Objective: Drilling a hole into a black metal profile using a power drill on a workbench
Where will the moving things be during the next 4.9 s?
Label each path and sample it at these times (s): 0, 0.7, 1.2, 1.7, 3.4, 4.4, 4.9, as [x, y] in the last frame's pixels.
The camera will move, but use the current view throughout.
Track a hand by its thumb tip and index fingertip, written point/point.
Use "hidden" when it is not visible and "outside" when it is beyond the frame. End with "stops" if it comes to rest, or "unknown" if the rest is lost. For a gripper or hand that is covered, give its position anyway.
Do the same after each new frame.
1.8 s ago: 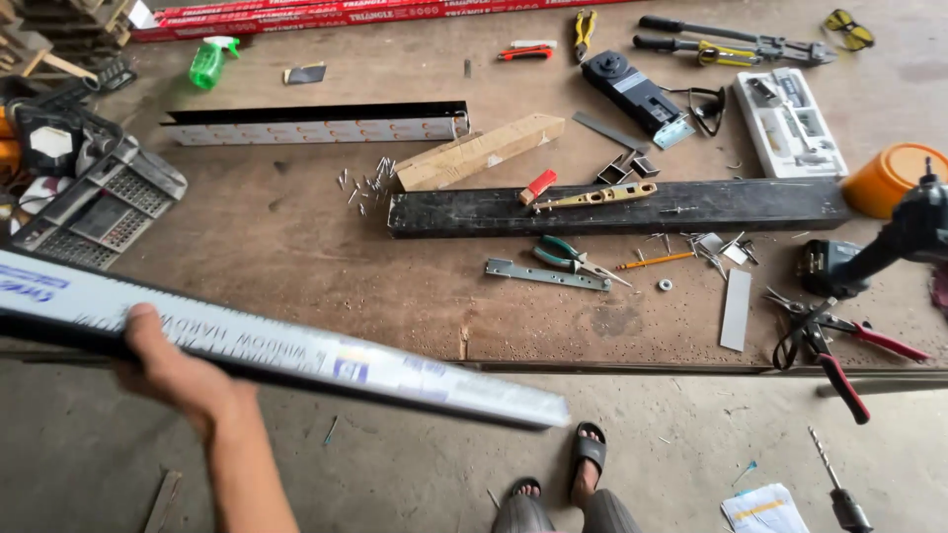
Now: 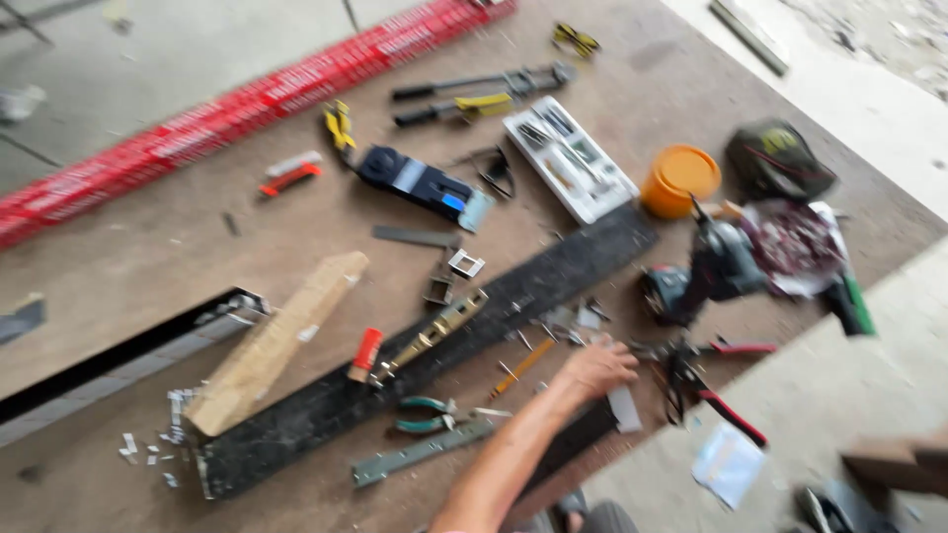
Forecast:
long black metal profile with printed film: [541, 471] [541, 471] [541, 471] [455, 508] [542, 447] [525, 456] [528, 458]
small white flat strip: [624, 407] [350, 394] [275, 431] stops
left hand: [621, 372]/[630, 381] [335, 421]/[333, 390] outside/[345, 529] outside/[412, 506] outside outside/[365, 517] outside/[368, 522]

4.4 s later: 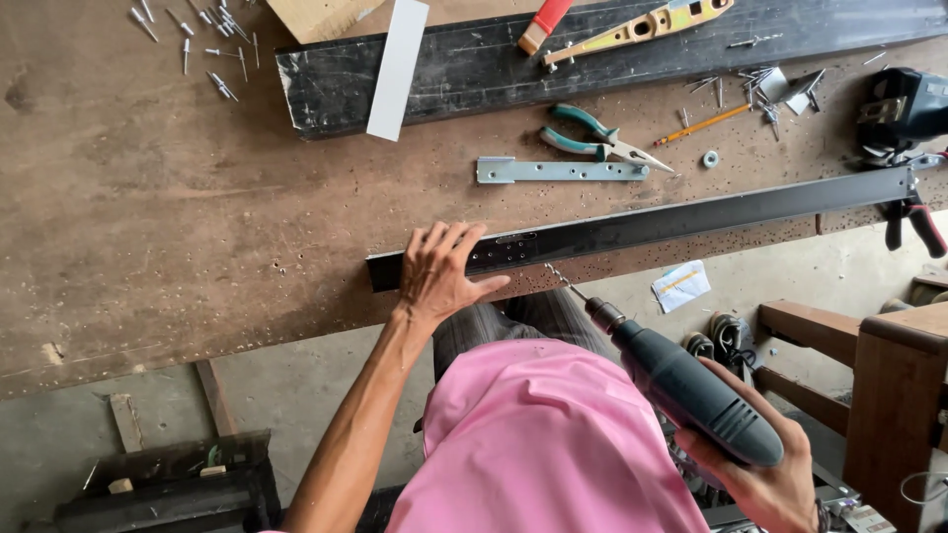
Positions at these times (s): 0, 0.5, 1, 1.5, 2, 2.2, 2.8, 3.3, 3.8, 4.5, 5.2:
long black metal profile with printed film: [644, 228] [668, 210] [625, 176] [577, 185] [564, 192] [559, 193] [538, 188] [518, 185] [529, 188] [556, 174] [529, 180]
corded power drill: [689, 392] [660, 371] [632, 351] [605, 364] [590, 355] [591, 348] [562, 337] [559, 333] [636, 322] [632, 343] [588, 329]
left hand: [511, 282]/[482, 228] [523, 272]/[492, 234] [517, 277]/[484, 234] [510, 275]/[486, 232] [513, 276]/[486, 233] [513, 275]/[486, 234] [484, 294]/[467, 235] [476, 280]/[464, 237] [485, 294]/[465, 238] [509, 273]/[479, 233] [510, 274]/[477, 232]
right hand: [680, 438]/[702, 366] [658, 422]/[672, 343] [637, 406]/[639, 325] [595, 413]/[609, 328] [585, 408]/[595, 310] [587, 402]/[594, 307] [565, 384]/[565, 283] [560, 375]/[558, 279] [633, 377]/[637, 269] [622, 394]/[632, 298] [588, 372]/[589, 286]

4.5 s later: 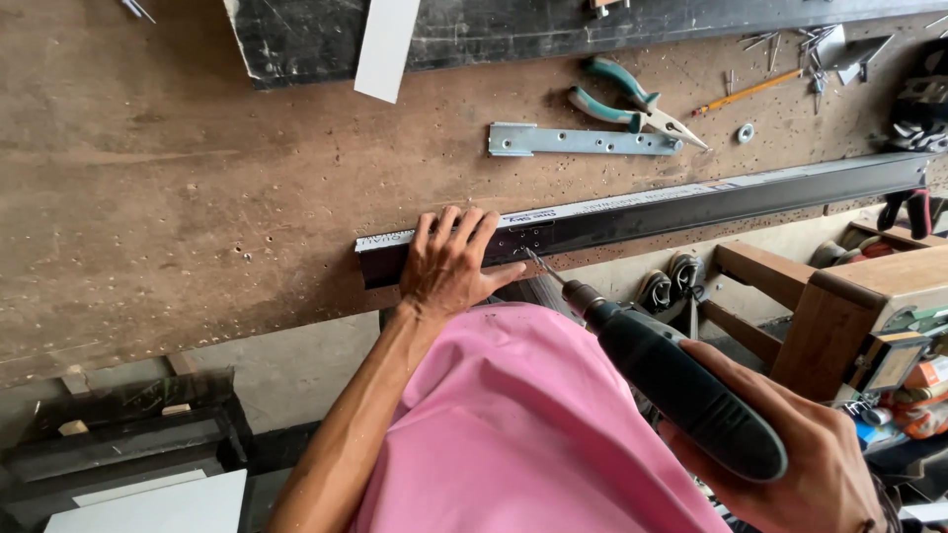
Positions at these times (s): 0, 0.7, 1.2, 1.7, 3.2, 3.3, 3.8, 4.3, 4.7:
long black metal profile with printed film: [647, 213] [626, 216] [623, 216] [625, 216] [605, 219] stops
corded power drill: [689, 392] [647, 381] [647, 383] [640, 383] [601, 387] [603, 390] [604, 388] [605, 387] [615, 374]
left hand: [528, 266]/[494, 215] [530, 269]/[490, 213] [530, 267]/[491, 215] [530, 268]/[492, 215] [482, 273]/[462, 228] [483, 274]/[463, 225] [482, 268]/[464, 228] stops
right hand: [674, 445]/[693, 341] [644, 428]/[652, 332] [643, 430]/[651, 333] [636, 431]/[645, 333] [607, 428]/[603, 321] [613, 433]/[606, 328] [616, 438]/[607, 322] [618, 438]/[603, 327] [637, 435]/[601, 326]

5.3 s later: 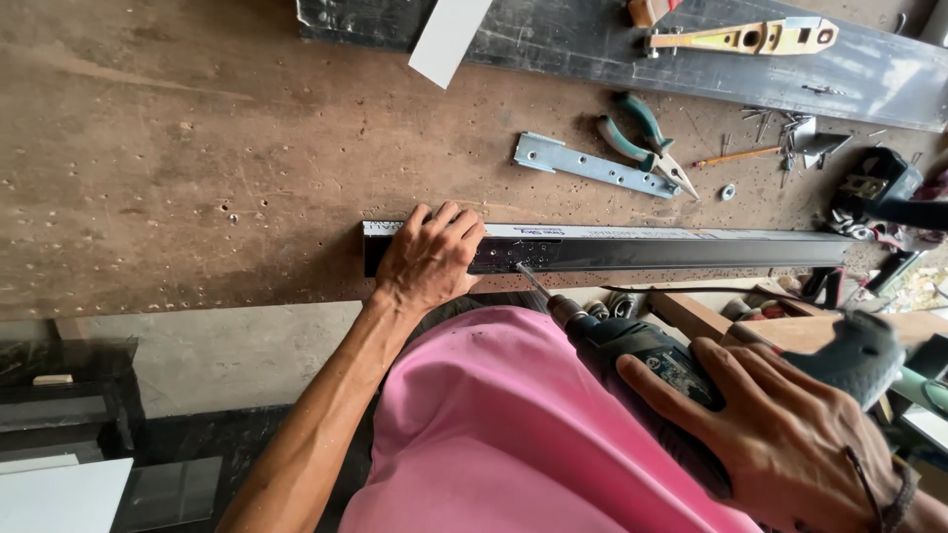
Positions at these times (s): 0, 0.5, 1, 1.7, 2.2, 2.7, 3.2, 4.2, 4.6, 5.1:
long black metal profile with printed film: [607, 249] [614, 252] [628, 253] [611, 252] [660, 259] [685, 260] [660, 262] [614, 256] [615, 257] [592, 252]
corded power drill: [659, 378] [654, 369] [653, 374] [636, 347] [822, 428] [792, 418] [703, 405] [674, 403] [671, 406] [646, 397]
left hand: [484, 275]/[472, 238] [487, 272]/[473, 231] [500, 277]/[472, 229] [487, 266]/[478, 224] [497, 278]/[479, 214] [490, 243]/[525, 215] [551, 288]/[515, 225] [541, 284]/[514, 216] [540, 282]/[515, 216] [458, 248]/[475, 234]
right hand: [678, 422]/[622, 359] [683, 406]/[629, 355] [678, 379]/[611, 359] [655, 380]/[612, 319] [809, 461]/[820, 379] [777, 450]/[812, 375] [702, 450]/[713, 366] [678, 448]/[680, 356] [671, 446]/[672, 353] [657, 438]/[641, 342]

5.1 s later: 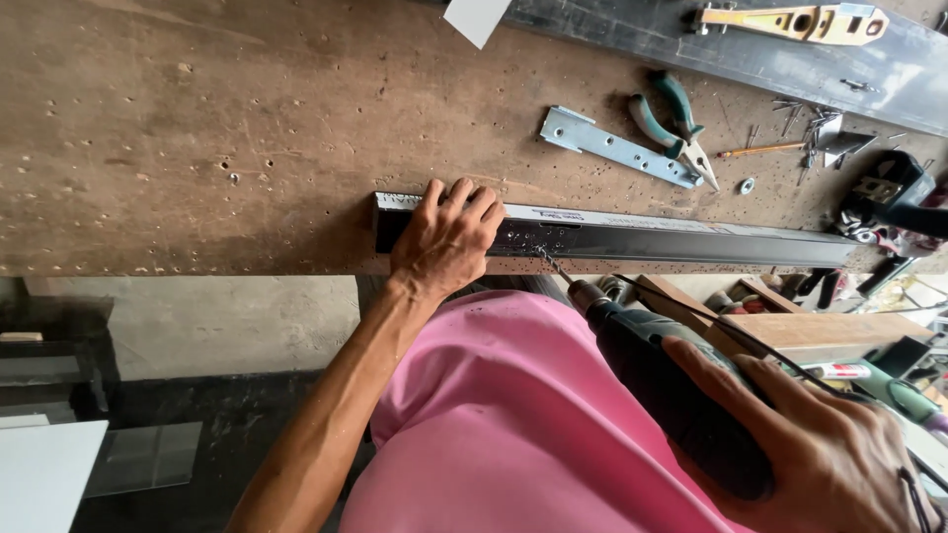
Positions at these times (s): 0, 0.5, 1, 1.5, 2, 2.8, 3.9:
long black metal profile with printed film: [615, 238] [610, 234] [607, 232] [605, 231] [605, 231] [607, 235] [680, 247]
corded power drill: [678, 392] [670, 400] [661, 404] [658, 405] [661, 395] [670, 384] [825, 426]
left hand: [474, 225]/[493, 211] [479, 225]/[492, 219] [480, 223]/[493, 211] [480, 221]/[493, 212] [479, 221]/[490, 210] [477, 222]/[491, 212] [522, 270]/[515, 187]
right hand: [686, 434]/[680, 337] [670, 436]/[669, 339] [664, 448]/[663, 353] [658, 461]/[662, 356] [665, 455]/[652, 358] [674, 445]/[659, 351] [808, 460]/[840, 370]

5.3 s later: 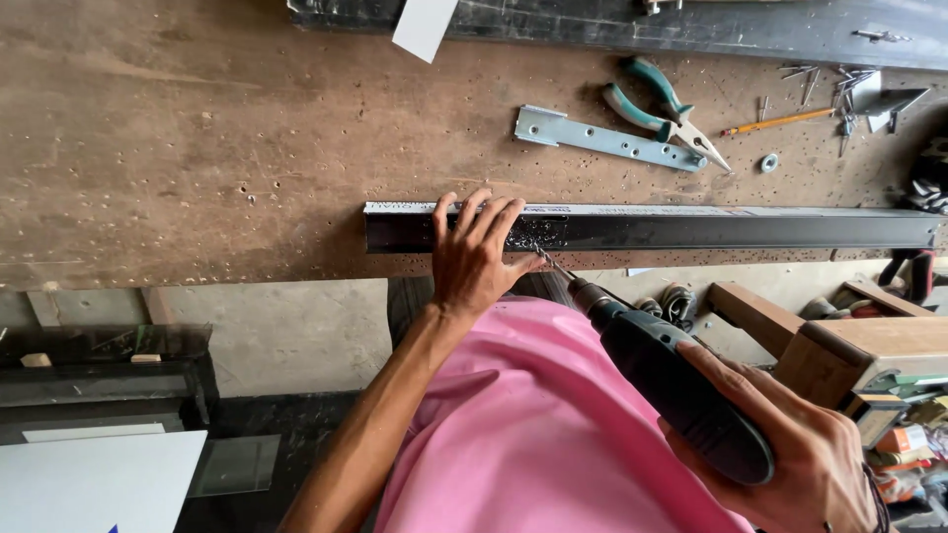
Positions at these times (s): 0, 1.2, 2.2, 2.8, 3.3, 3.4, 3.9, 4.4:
long black metal profile with printed film: [652, 228] [612, 227] [581, 219] [583, 217] [587, 218] [587, 219] [597, 222] [624, 228]
corded power drill: [681, 388] [644, 373] [627, 361] [626, 364] [626, 363] [625, 361] [622, 341] [613, 323]
left hand: [549, 258]/[517, 201] [456, 235]/[472, 202] [461, 220]/[472, 202] [460, 217]/[470, 203] [460, 218]/[470, 207] [459, 220]/[472, 204] [455, 224]/[473, 200] [458, 237]/[472, 207]
right hand: [672, 428]/[690, 341] [660, 416]/[642, 319] [616, 399]/[629, 298] [625, 405]/[623, 317] [628, 415]/[617, 325] [628, 409]/[619, 316] [659, 379]/[598, 325] [628, 360]/[593, 284]

